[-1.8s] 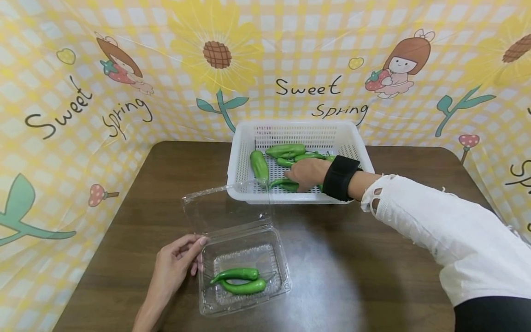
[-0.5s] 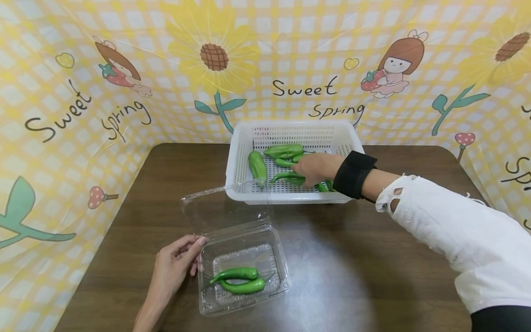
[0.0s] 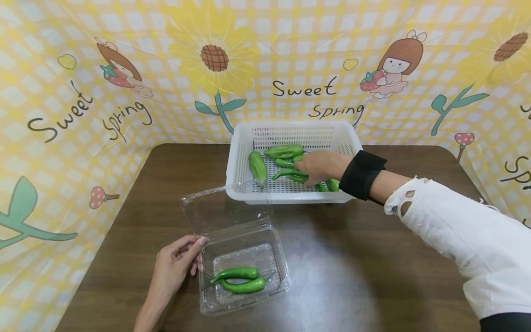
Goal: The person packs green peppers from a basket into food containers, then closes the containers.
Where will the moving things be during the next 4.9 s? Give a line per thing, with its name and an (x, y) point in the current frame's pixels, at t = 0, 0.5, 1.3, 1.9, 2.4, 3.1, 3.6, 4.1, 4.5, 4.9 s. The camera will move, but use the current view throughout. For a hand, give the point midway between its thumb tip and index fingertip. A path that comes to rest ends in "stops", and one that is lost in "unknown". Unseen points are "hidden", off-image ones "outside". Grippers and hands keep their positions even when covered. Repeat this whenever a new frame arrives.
pair of slender green peppers: (293, 175) (296, 170) (301, 170) (306, 173) (310, 176) (310, 189) (304, 205) (293, 219) (278, 229) (260, 236)
right hand: (292, 176) (296, 175) (299, 176) (305, 180) (309, 183) (313, 195) (305, 212) (297, 227) (282, 237) (265, 244)

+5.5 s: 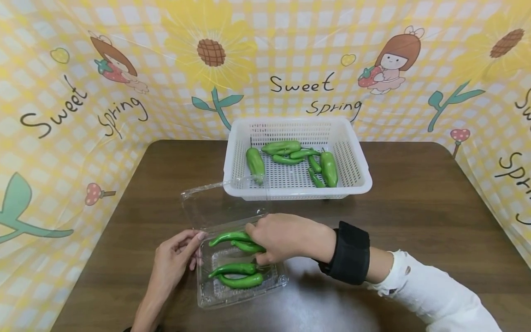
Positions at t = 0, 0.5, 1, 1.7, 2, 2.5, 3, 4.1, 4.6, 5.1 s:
pair of slender green peppers: (241, 242) (234, 248) (231, 254) (232, 256) (233, 255) (235, 253) stops
right hand: (249, 250) (242, 256) (240, 262) (242, 264) (242, 263) (241, 260) (242, 259) (242, 259) (242, 259) (241, 254)

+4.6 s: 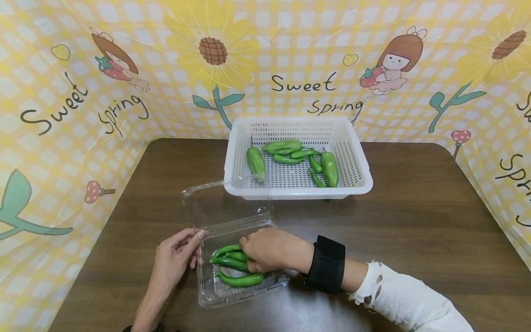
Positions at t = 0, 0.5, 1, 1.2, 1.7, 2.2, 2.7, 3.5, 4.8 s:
pair of curved green peppers: (293, 158) (293, 158) (293, 158) (293, 158) (293, 158) (293, 158) (293, 158) (293, 158) (282, 164)
right hand: (242, 258) (241, 254) (242, 246) (250, 234) (278, 165) (294, 140) (295, 135) (291, 150) (284, 165)

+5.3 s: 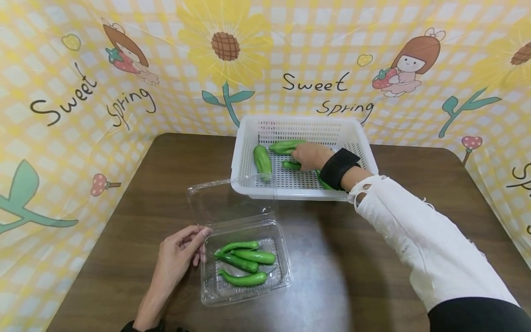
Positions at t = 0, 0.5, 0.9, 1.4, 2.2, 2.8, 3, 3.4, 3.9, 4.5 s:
pair of curved green peppers: (293, 165) (293, 165) (294, 165) (294, 163) (295, 163) (296, 158) (297, 156) (300, 154) (305, 156) (307, 161)

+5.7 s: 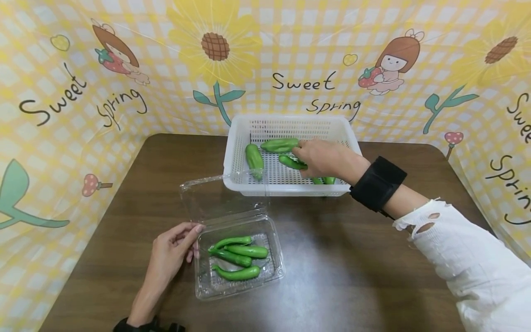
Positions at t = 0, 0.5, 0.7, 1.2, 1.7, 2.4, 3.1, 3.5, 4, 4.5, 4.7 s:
pair of curved green peppers: (294, 163) (294, 167) (295, 169) (294, 177) (286, 193) (277, 210) (260, 228) (248, 240) (230, 257) (218, 271) (218, 271)
right hand: (290, 166) (293, 171) (293, 172) (293, 181) (288, 197) (282, 213) (266, 227) (255, 236) (240, 248) (227, 262) (229, 263)

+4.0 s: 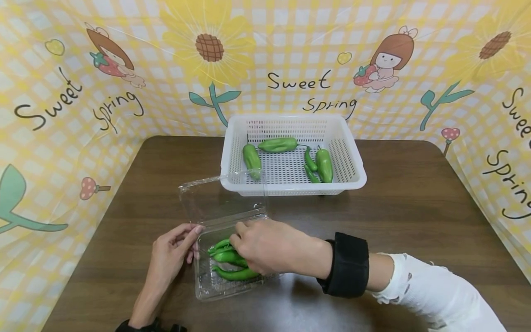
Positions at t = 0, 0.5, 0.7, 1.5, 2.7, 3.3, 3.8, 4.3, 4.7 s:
pair of curved green peppers: (228, 257) (216, 272) (216, 272) (219, 281) (221, 280) (235, 273) stops
right hand: (237, 249) (225, 262) (226, 263) (225, 269) (220, 267) (238, 231) (269, 176) (288, 135) (294, 142)

